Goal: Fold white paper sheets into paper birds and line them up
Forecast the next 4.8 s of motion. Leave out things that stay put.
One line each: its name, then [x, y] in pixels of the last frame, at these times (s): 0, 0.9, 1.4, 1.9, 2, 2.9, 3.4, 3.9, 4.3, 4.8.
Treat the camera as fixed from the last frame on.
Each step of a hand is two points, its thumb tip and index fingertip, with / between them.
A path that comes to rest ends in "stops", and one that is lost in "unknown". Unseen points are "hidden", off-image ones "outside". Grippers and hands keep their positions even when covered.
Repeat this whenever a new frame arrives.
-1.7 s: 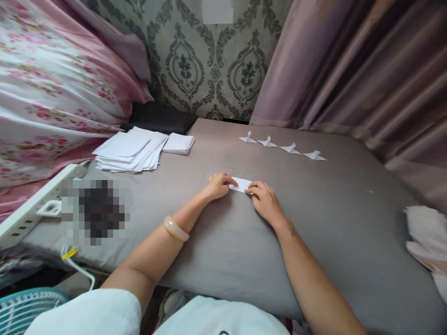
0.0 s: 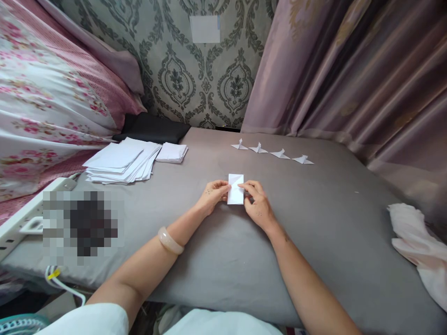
small white paper square: [236, 189] [240, 192] [240, 191] [240, 192] [240, 192] [239, 191] [240, 192] [240, 182] [234, 179] [233, 184]
left hand: [235, 187]/[232, 188] [233, 193]/[232, 195] [233, 193]/[232, 196] [232, 194]/[233, 192] [232, 193]/[236, 192] [232, 194]/[236, 196] [231, 194]/[232, 188] [234, 188]/[235, 187] [228, 178]/[229, 178] [229, 179]/[228, 180]
right hand: [247, 195]/[238, 187] [243, 195]/[245, 202] [243, 194]/[246, 202] [242, 194]/[246, 202] [243, 195]/[247, 201] [239, 197]/[241, 196] [253, 196]/[251, 189] [251, 196]/[244, 187] [247, 197]/[237, 191] [244, 194]/[240, 187]

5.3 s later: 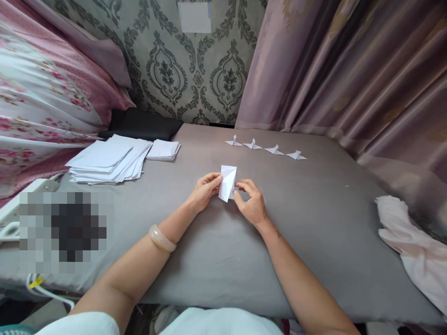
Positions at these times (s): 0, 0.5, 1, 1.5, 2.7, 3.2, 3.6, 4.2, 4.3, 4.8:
small white paper square: [228, 182] [237, 193] [229, 188] [230, 189] [226, 183] [229, 183] [229, 180] stops
left hand: [225, 177]/[224, 178] [232, 183]/[237, 186] [227, 183]/[228, 181] [222, 183]/[218, 176] [210, 188]/[219, 179] [217, 192]/[228, 188] [231, 190]/[232, 192] [232, 188]/[230, 189] stops
right hand: [237, 192]/[233, 186] [236, 188]/[237, 191] [240, 186]/[242, 178] [243, 191]/[237, 186] [242, 192]/[237, 191] [241, 193]/[237, 191] [240, 193]/[238, 191] [241, 190]/[240, 191] [242, 189]/[241, 191] [241, 193]/[231, 192]

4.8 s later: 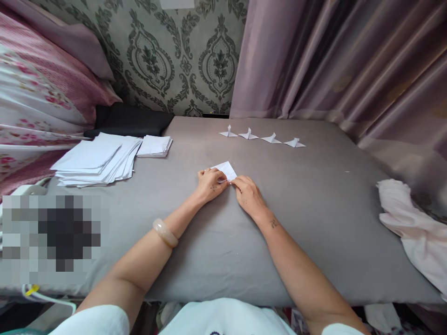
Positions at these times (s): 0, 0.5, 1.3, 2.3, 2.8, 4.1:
left hand: [229, 182]/[226, 182] [220, 180]/[214, 185] [223, 180]/[223, 177] [222, 183]/[228, 184] [221, 185]/[230, 186] [228, 184]/[227, 188]
right hand: [238, 186]/[227, 186] [237, 188]/[226, 184] [236, 189]/[226, 184] [237, 187]/[228, 182] [237, 180]/[238, 185] [235, 181]/[237, 179]

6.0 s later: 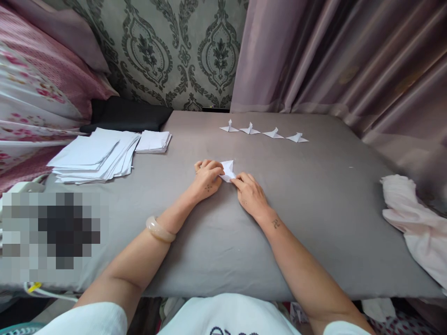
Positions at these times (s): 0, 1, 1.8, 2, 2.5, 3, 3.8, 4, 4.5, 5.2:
left hand: [218, 177]/[224, 175] [230, 186]/[233, 185] [233, 186]/[233, 184] [226, 174]/[224, 162] [229, 184]/[226, 187] [226, 180]/[229, 178] [226, 175]/[222, 170] [228, 180]/[228, 182] [228, 186]/[233, 186] [232, 191]/[241, 186]
right hand: [238, 184]/[228, 184] [254, 182]/[245, 183] [239, 180]/[239, 179] [240, 177]/[236, 177] [240, 185]/[237, 187] [241, 183]/[236, 183] [238, 186]/[228, 185] [240, 186]/[229, 187] [255, 189]/[244, 190] [252, 184]/[245, 183]

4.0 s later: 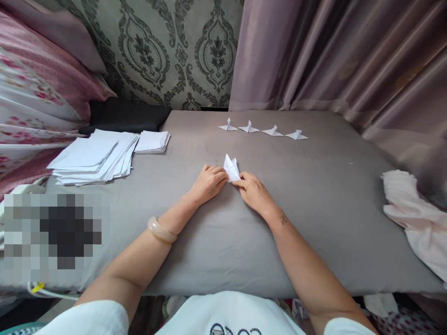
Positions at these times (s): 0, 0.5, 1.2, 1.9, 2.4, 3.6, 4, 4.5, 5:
left hand: [227, 179]/[227, 180] [228, 185]/[232, 185] [232, 190]/[240, 185] [227, 175]/[227, 170] [224, 180]/[229, 178] [220, 179]/[227, 176] [226, 175]/[225, 173] [229, 183]/[230, 185] [234, 190]/[234, 185]
right hand: [240, 185]/[229, 186] [255, 187]/[243, 188] [252, 182]/[245, 182] [243, 176]/[236, 177] [240, 180]/[237, 180] [240, 184]/[232, 184] [240, 185]/[230, 185] [244, 186]/[234, 189] [254, 185]/[245, 188]

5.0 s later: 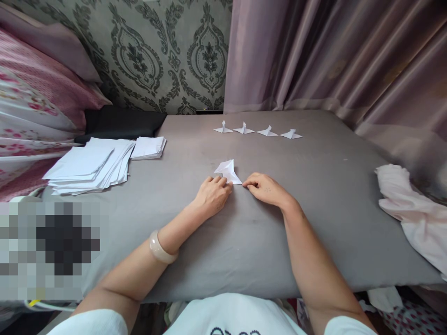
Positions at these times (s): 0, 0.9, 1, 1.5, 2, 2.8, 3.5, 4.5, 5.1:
left hand: [230, 191]/[230, 187] [235, 194]/[237, 184] [236, 194]/[238, 183] [222, 181]/[224, 180] [214, 173]/[221, 167] [222, 170]/[222, 172] [225, 173]/[222, 165] [227, 174]/[227, 172] [229, 175]/[226, 176]
right hand: [250, 186]/[241, 189] [250, 183]/[242, 185] [250, 182]/[242, 184] [237, 182]/[235, 177] [237, 181]/[234, 176] [253, 159]/[247, 163] [239, 172]/[238, 166] [234, 175]/[233, 173] [233, 175]/[232, 175]

